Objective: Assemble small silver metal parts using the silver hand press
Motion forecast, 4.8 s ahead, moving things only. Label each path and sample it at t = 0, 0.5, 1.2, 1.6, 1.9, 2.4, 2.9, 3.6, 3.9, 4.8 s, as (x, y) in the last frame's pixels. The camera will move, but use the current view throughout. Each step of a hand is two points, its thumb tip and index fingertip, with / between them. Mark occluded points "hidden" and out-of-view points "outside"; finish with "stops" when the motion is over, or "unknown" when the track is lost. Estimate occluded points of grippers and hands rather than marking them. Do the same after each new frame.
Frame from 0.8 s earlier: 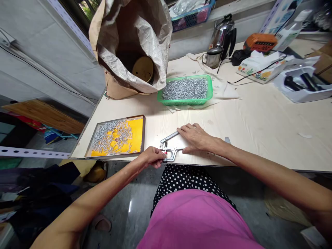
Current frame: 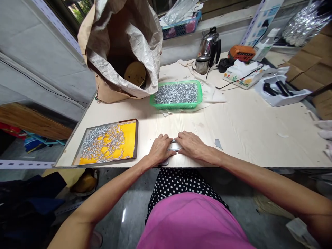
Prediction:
silver hand press pliers: (174, 147) (175, 146) (160, 156) (166, 137) (165, 153) (163, 151) (165, 151) (166, 151) (167, 151) (172, 149)
left hand: (175, 153)/(172, 143) (176, 152)/(173, 141) (192, 172)/(185, 154) (191, 171)/(185, 157) (127, 151)/(129, 152) (120, 152)/(122, 154) (158, 154)/(156, 156) (161, 157)/(158, 159) (162, 157)/(158, 160) (175, 154)/(174, 142)
right hand: (179, 150)/(178, 144) (179, 151)/(176, 140) (163, 151)/(162, 150) (145, 151)/(144, 153) (162, 95)/(161, 94) (168, 149)/(169, 149) (172, 151)/(173, 152) (172, 153)/(172, 150) (176, 156)/(170, 134) (175, 154)/(173, 143)

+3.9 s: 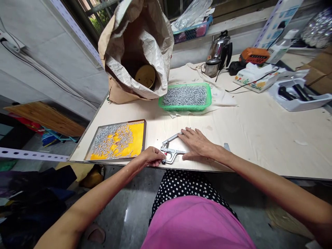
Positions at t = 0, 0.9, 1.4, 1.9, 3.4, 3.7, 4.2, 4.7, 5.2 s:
silver hand press pliers: (174, 151) (179, 150) (182, 146) (170, 148) (171, 155) (173, 152) stops
small silver metal pin: hidden hidden hidden hidden (140, 149) (163, 152) (166, 156) (165, 158) (166, 159)
left hand: (169, 157)/(165, 160) (182, 155)/(181, 143) (182, 150)/(180, 147) (192, 162)/(190, 147) (139, 150)/(141, 151) (163, 153)/(163, 156) (166, 155)/(164, 160) (168, 157)/(162, 162) (170, 159)/(162, 164)
right hand: (183, 157)/(178, 135) (182, 155)/(180, 144) (187, 147)/(187, 147) (187, 142)/(183, 135) (173, 133)/(173, 132) (182, 153)/(183, 154) (182, 152)/(183, 153) stops

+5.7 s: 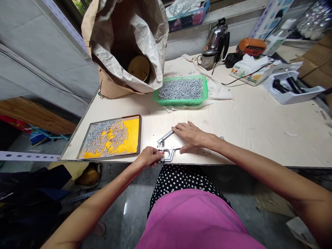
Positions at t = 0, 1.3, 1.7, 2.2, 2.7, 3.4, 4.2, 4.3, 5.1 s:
silver hand press pliers: (172, 149) (179, 144) (179, 141) (168, 149) (163, 141) (166, 149) (169, 148) stops
small silver metal pin: (163, 156) hidden hidden hidden hidden (169, 90) hidden hidden hidden
left hand: (167, 155)/(160, 160) (180, 146)/(176, 145) (182, 149)/(177, 143) (133, 148)/(134, 150) (115, 149)/(118, 150) (119, 144)/(121, 146) (149, 152)/(152, 152) (151, 153)/(154, 153) (156, 149)/(156, 150)
right hand: (180, 151)/(171, 130) (181, 145)/(184, 144) (181, 145)/(181, 142) (178, 152)/(174, 150) (160, 154)/(162, 158) (169, 99)/(169, 91) (180, 152)/(177, 148) (181, 152)/(179, 149) (181, 149)/(181, 150)

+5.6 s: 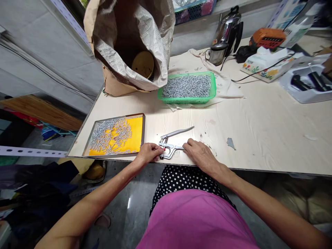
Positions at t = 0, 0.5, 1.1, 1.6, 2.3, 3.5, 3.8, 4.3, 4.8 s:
silver hand press pliers: (172, 147) (172, 148) (173, 151) (173, 150) (174, 150) (185, 143) (185, 144) (172, 147) (168, 154)
small silver metal pin: (163, 150) (163, 154) (164, 156) (164, 156) (165, 157) hidden hidden hidden hidden
left hand: (165, 150)/(162, 154) (165, 153)/(160, 158) (168, 156)/(162, 160) (169, 156)/(161, 160) (170, 156)/(161, 160) (186, 148)/(183, 142) (186, 147)/(183, 145) (199, 169)/(197, 153) (201, 174)/(195, 157)
right hand: (185, 149)/(186, 150) (187, 148)/(186, 150) (185, 148)/(186, 149) (181, 131)/(181, 134) (184, 152)/(177, 134) (190, 148)/(190, 143) (188, 146)/(190, 145) (188, 136)/(187, 132) (166, 157)/(167, 156)

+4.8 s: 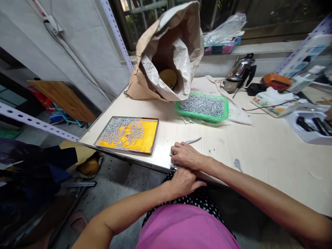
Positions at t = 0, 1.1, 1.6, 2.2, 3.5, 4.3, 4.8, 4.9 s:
silver hand press pliers: (175, 160) (181, 156) (178, 155) (182, 157) stops
left hand: (206, 187)/(202, 169) (209, 186)/(205, 164) (203, 181)/(200, 162) (133, 143)/(134, 145) (176, 159)/(170, 162) (177, 163)/(171, 164) (176, 160)/(171, 163) (180, 160)/(177, 159)
right hand: (175, 162)/(175, 162) (194, 144)/(188, 142) (189, 139)/(189, 141) (188, 160)/(186, 158) (188, 157)/(190, 157) (190, 164)/(187, 140) (191, 162)/(192, 151) (191, 161)/(192, 152)

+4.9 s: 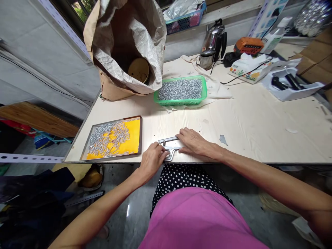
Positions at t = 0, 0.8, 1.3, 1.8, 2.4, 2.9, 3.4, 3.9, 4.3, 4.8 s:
silver hand press pliers: (172, 148) (180, 145) (177, 141) (166, 149) (168, 139) (167, 153) (166, 151) (170, 150) stops
left hand: (168, 153)/(166, 152) (179, 150)/(178, 143) (179, 148)/(176, 137) (196, 166)/(193, 150) (197, 168)/(192, 150) (142, 142)/(145, 142) (126, 142)/(128, 143) (160, 152)/(158, 155) (164, 154)/(160, 157) (167, 156)/(160, 158)
right hand: (179, 150)/(179, 141) (184, 148)/(185, 145) (182, 144)/(182, 137) (178, 130)/(178, 129) (159, 158)/(162, 158) (161, 89)/(160, 88) (173, 146)/(171, 146) (180, 149)/(180, 152) stops

